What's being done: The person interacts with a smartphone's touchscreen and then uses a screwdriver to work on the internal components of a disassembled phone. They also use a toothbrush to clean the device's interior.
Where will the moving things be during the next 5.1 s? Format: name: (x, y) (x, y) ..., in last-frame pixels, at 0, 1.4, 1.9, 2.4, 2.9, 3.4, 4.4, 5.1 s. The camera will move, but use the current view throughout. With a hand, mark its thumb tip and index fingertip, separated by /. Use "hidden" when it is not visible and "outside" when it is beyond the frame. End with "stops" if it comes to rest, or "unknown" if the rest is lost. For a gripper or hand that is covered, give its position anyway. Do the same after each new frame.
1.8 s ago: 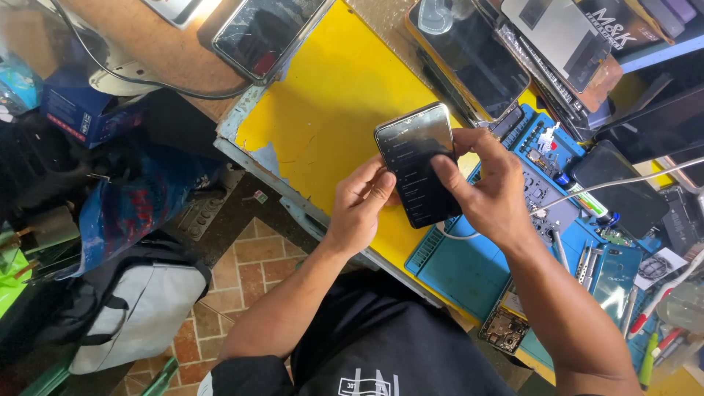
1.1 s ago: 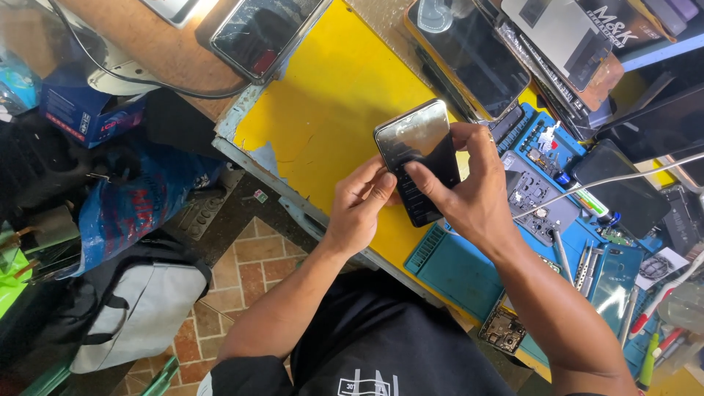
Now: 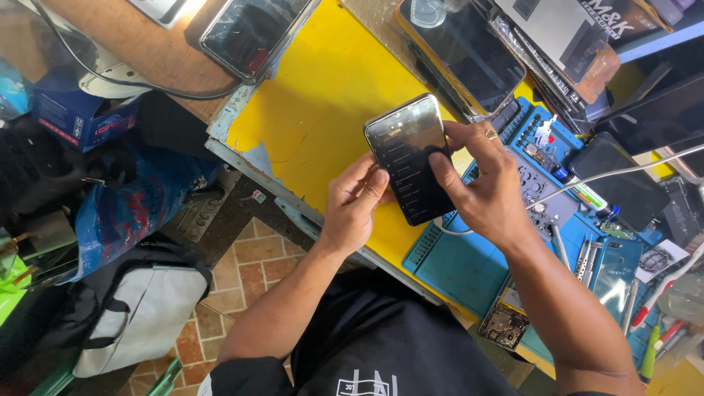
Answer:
left hand: (393, 174)/(402, 149) (387, 167)/(396, 140) (390, 166)/(398, 138) (382, 166)/(388, 139) (382, 171)/(386, 145) (390, 174)/(398, 146) stops
right hand: (435, 157)/(442, 129) (447, 207)/(443, 156) (460, 205)/(452, 166) (447, 214)/(452, 166) (457, 183)/(441, 169) (452, 153)/(418, 177) (462, 148)/(421, 162) (460, 170)/(446, 144)

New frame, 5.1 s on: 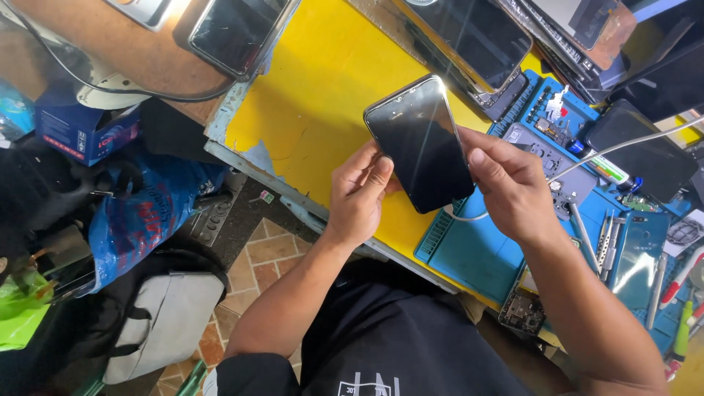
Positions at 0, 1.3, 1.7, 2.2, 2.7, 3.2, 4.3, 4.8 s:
black smartphone with white charging cable: (420, 145) (423, 151) (447, 163) (455, 169) (455, 168) (455, 168) (451, 166) (438, 159)
left hand: (393, 163)/(401, 132) (400, 161)/(409, 130) (429, 167)/(440, 137) (433, 177)/(442, 146) (432, 175)/(446, 146) (429, 171)/(443, 140) (426, 172)/(435, 140) (419, 161)/(425, 133)
right hand: (468, 152)/(452, 125) (471, 143)/(452, 150) (494, 160)/(471, 161) (502, 166)/(477, 166) (501, 164)/(475, 164) (499, 164)/(472, 167) (464, 189)/(461, 172) (493, 195)/(506, 136)

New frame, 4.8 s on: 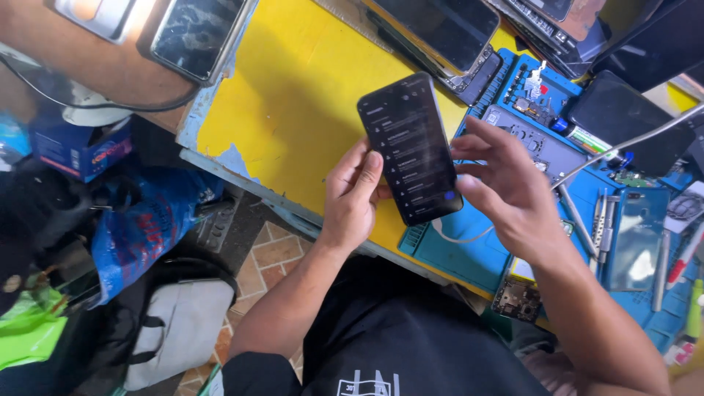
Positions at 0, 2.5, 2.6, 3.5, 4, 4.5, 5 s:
black smartphone with white charging cable: (410, 150) (363, 73) stops
silver precision knife: (577, 220) (589, 209) (586, 210) (595, 298) (550, 258) (541, 270) (523, 292)
right hand: (458, 182)/(468, 119) (590, 222)/(605, 210) (595, 221)/(603, 212) (571, 285)/(586, 290) (514, 237)/(530, 237) (506, 248)/(508, 245) (488, 272)/(495, 270)

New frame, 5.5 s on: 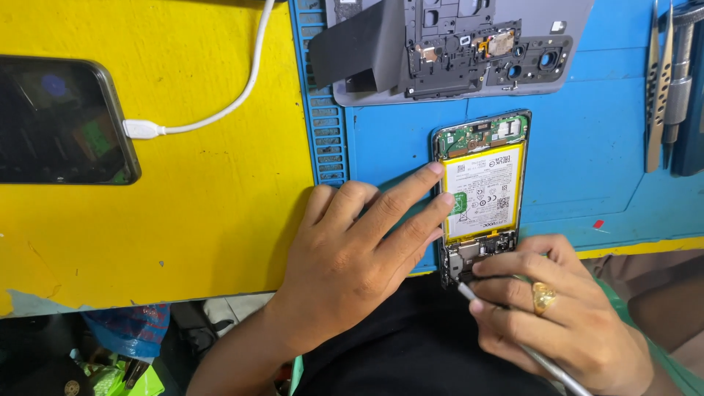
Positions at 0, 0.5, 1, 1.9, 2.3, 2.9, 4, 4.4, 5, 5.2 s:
silver precision knife: (531, 352) (542, 361) (602, 345) outside outside (553, 342) (529, 355) (522, 356) stops
left hand: (440, 219)/(446, 199) (443, 221)/(448, 202) (451, 299)/(469, 252) (468, 300)/(484, 247) (459, 298)/(481, 254) (451, 256)/(462, 225) (447, 242)/(454, 225) (446, 242)/(454, 224) (449, 245)/(457, 226) (451, 245)/(458, 225)
right hand: (467, 313)/(490, 321) (471, 334)/(483, 324) (532, 318)/(538, 301) outside outside (467, 302)/(480, 301) (462, 305)/(476, 305) (459, 305)/(477, 310) (457, 305)/(474, 305) (457, 309)/(472, 304)

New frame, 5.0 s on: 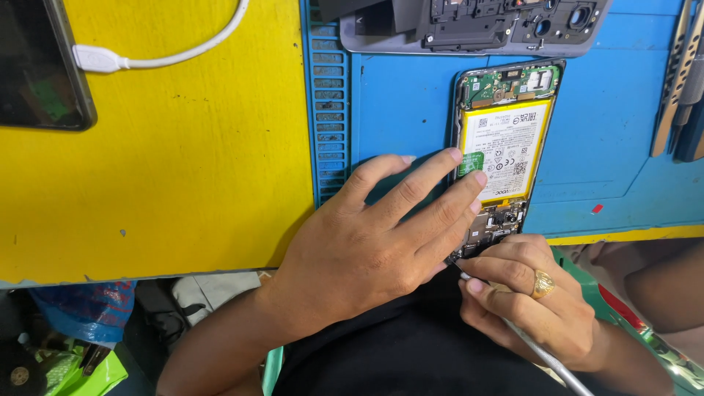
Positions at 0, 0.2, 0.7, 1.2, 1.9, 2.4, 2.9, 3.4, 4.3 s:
silver precision knife: (528, 341) (529, 345) (533, 344) (533, 348) (543, 331) (543, 331) (521, 351) (523, 352) (574, 374)
left hand: (462, 225)/(469, 205) (464, 224)/(471, 204) (463, 229)/(471, 206) (464, 228)/(472, 206) (464, 231)/(474, 203) (467, 231)/(475, 204) (464, 226)/(472, 204) (460, 226)/(468, 206) (485, 322)/(481, 311)
right hand: (459, 289)/(478, 289) (459, 293)/(477, 288) (458, 289)/(477, 289) (457, 290)/(477, 291) (467, 285)/(492, 292) (465, 289)/(490, 294) (458, 289)/(475, 289) (457, 287)/(475, 292) (496, 350)/(505, 342)

